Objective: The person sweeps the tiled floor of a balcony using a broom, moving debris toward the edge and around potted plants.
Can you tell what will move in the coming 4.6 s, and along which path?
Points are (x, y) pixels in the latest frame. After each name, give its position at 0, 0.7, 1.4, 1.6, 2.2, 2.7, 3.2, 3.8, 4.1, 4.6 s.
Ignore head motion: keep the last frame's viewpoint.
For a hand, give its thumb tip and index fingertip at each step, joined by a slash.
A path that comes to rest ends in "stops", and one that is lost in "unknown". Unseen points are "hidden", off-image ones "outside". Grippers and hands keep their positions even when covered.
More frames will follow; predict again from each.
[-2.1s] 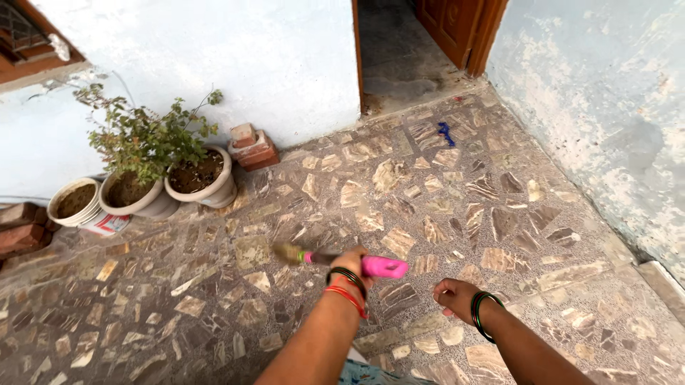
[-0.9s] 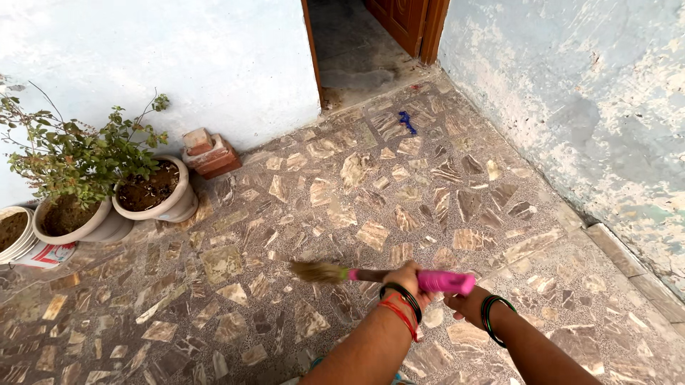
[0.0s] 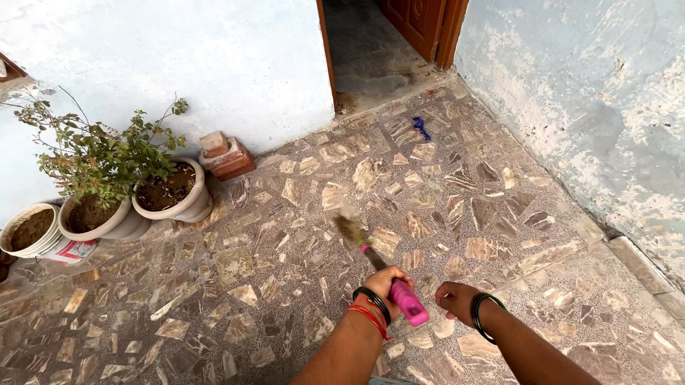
grass broom with pink handle: (376, 260) (350, 250) (336, 219) (323, 217) (335, 199) (314, 206) (307, 180) (314, 189) (308, 178) (303, 187)
left hand: (405, 271)/(403, 275) (375, 264)/(371, 266) (350, 238)/(349, 242) (345, 235)/(345, 238) (339, 224)/(338, 224) (321, 228)/(321, 231) (300, 204)/(305, 200) (300, 209)/(307, 209) (304, 198)/(307, 198) (317, 203)/(317, 207)
right hand: (437, 301)/(439, 302) (428, 297)/(431, 297) (393, 258)/(397, 259) (394, 252)/(398, 254) (394, 244)/(399, 246) (381, 238)/(386, 241) (365, 219)/(371, 221) (350, 194)/(349, 204) (357, 208)/(360, 216) (362, 214)/(367, 220)

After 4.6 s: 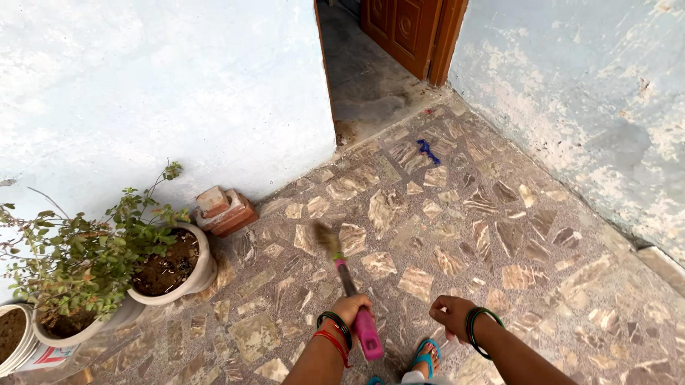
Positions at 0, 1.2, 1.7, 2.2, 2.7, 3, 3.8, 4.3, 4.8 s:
grass broom with pink handle: (347, 280) (387, 237) (330, 222) (342, 195) (315, 184) (306, 190) (339, 167) (309, 161) (347, 172)
left hand: (369, 300)/(368, 303) (396, 259)/(390, 256) (352, 227)/(350, 232) (359, 205)/(359, 209) (339, 181)/(333, 190) (334, 184)/(332, 194) (334, 188)/(335, 185) (300, 182)/(298, 173) (322, 193)/(331, 185)
right hand: (431, 312)/(433, 314) (453, 247)/(455, 252) (439, 231)/(441, 237) (410, 209)/(415, 215) (402, 202)/(407, 210) (403, 204)/(409, 212) (398, 197)/(402, 207) (396, 199)/(401, 208) (394, 205)/(399, 213)

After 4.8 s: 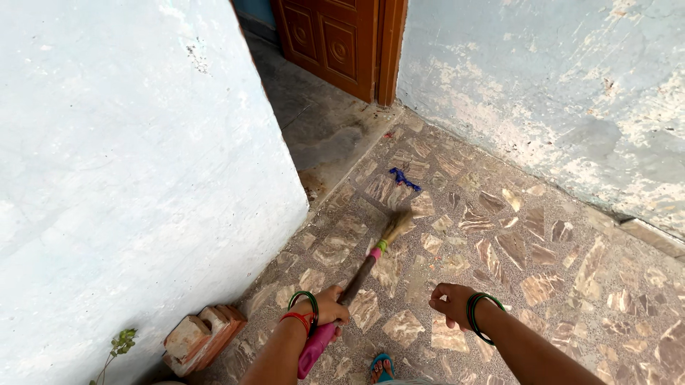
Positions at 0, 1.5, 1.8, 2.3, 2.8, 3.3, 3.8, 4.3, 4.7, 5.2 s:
grass broom with pink handle: (360, 277) (354, 346) (372, 311) (320, 306) (301, 321) (320, 280) (310, 283) (330, 313) (319, 317) (342, 310)
left hand: (344, 322)/(344, 296) (348, 376)/(342, 379) (336, 366)/(338, 355) (272, 286)/(283, 272) (270, 293)/(284, 279) (279, 267)/(289, 250) (280, 269)/(290, 251) (298, 293)/(310, 273) (291, 296)/(304, 278) (306, 292)/(314, 275)
right hand: (432, 302)/(436, 304) outside outside (376, 375)/(379, 379) outside outside (332, 363)/(336, 364) outside outside outside

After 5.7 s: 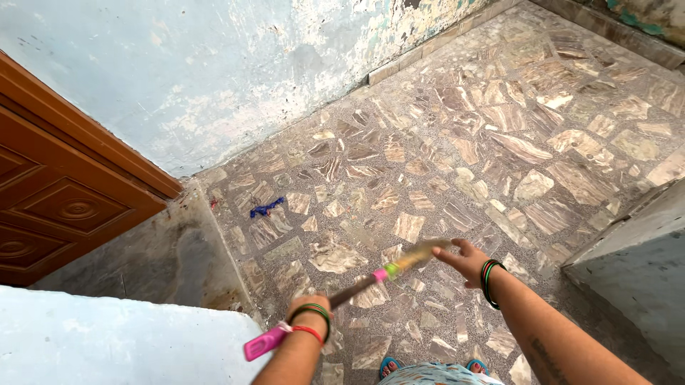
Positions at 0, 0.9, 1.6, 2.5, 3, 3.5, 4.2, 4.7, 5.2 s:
grass broom with pink handle: (352, 291) (386, 291) (427, 277) (470, 255) (432, 235) (439, 231) (374, 254) (375, 285) (341, 284)
left hand: (329, 316)/(317, 302) (362, 314)/(348, 302) (402, 298)/(384, 283) (451, 273)/(429, 265) (417, 254)/(401, 255) (423, 253)/(402, 250) (369, 289)/(342, 277) (364, 313)/(344, 307) (324, 314)/(306, 308)
right hand: (435, 251)/(453, 244) (418, 242)/(431, 263) (469, 243)/(463, 246) (502, 227)/(491, 231) (524, 237)/(514, 241) (493, 224)/(486, 230) (467, 224)/(463, 230) (454, 226)/(452, 232) (430, 245)/(427, 250)

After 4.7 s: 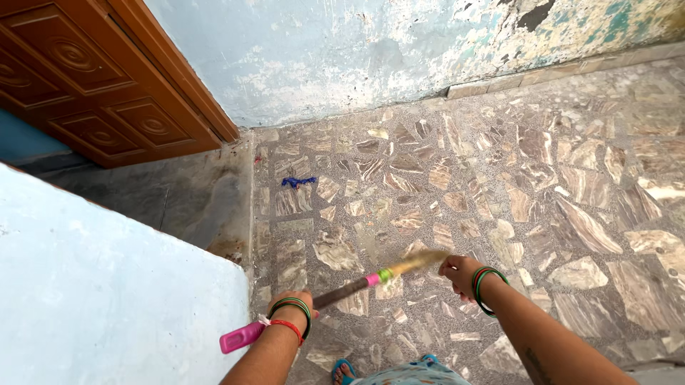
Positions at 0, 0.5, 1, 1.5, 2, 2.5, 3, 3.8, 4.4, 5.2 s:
grass broom with pink handle: (341, 293) (308, 279) (274, 284) (263, 298) (239, 268) (265, 298) (258, 265) (288, 269) (293, 304) (268, 287)
left hand: (317, 314)/(305, 299) (279, 299)/(269, 285) (247, 308)/(239, 296) (228, 311)/(223, 290) (210, 293)/(202, 279) (234, 313)/(230, 294) (232, 308)/(227, 310) (315, 256)/(315, 258) (308, 270)/(312, 277) (298, 316)/(278, 306)
right hand: (446, 272)/(442, 277) (411, 281)/(408, 284) (388, 284)/(387, 288) (372, 278)/(372, 283) (374, 282)/(377, 286) (370, 280)/(371, 286) (361, 272)/(364, 278) (369, 238)/(371, 242) (373, 229)/(379, 233) (374, 235)/(380, 240)

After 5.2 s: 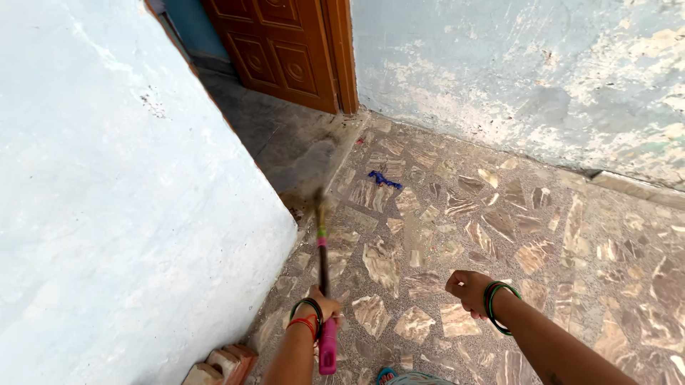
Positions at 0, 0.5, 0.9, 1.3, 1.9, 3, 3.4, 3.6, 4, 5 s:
grass broom with pink handle: (323, 271) (339, 274) (325, 269) (364, 275) (362, 299) (389, 328) (439, 303) (406, 302) (396, 326) (397, 328)
left hand: (336, 313)/(322, 291) (332, 318)/(328, 295) (328, 309)/(320, 296) (351, 316)/(351, 300) (369, 336)/(357, 326) (398, 372)/(383, 364) (442, 351)/(429, 333) (414, 350)/(400, 335) (413, 366)/(390, 355) (411, 366)/(396, 362)
right hand: (448, 287)/(451, 294) (454, 294)/(455, 300) (448, 292)/(449, 298) (454, 296)/(455, 302) (499, 306)/(499, 311) (523, 298)/(509, 298) (525, 295)/(514, 300) (523, 300)/(513, 302) (524, 310)/(519, 317) (527, 312)/(523, 319)

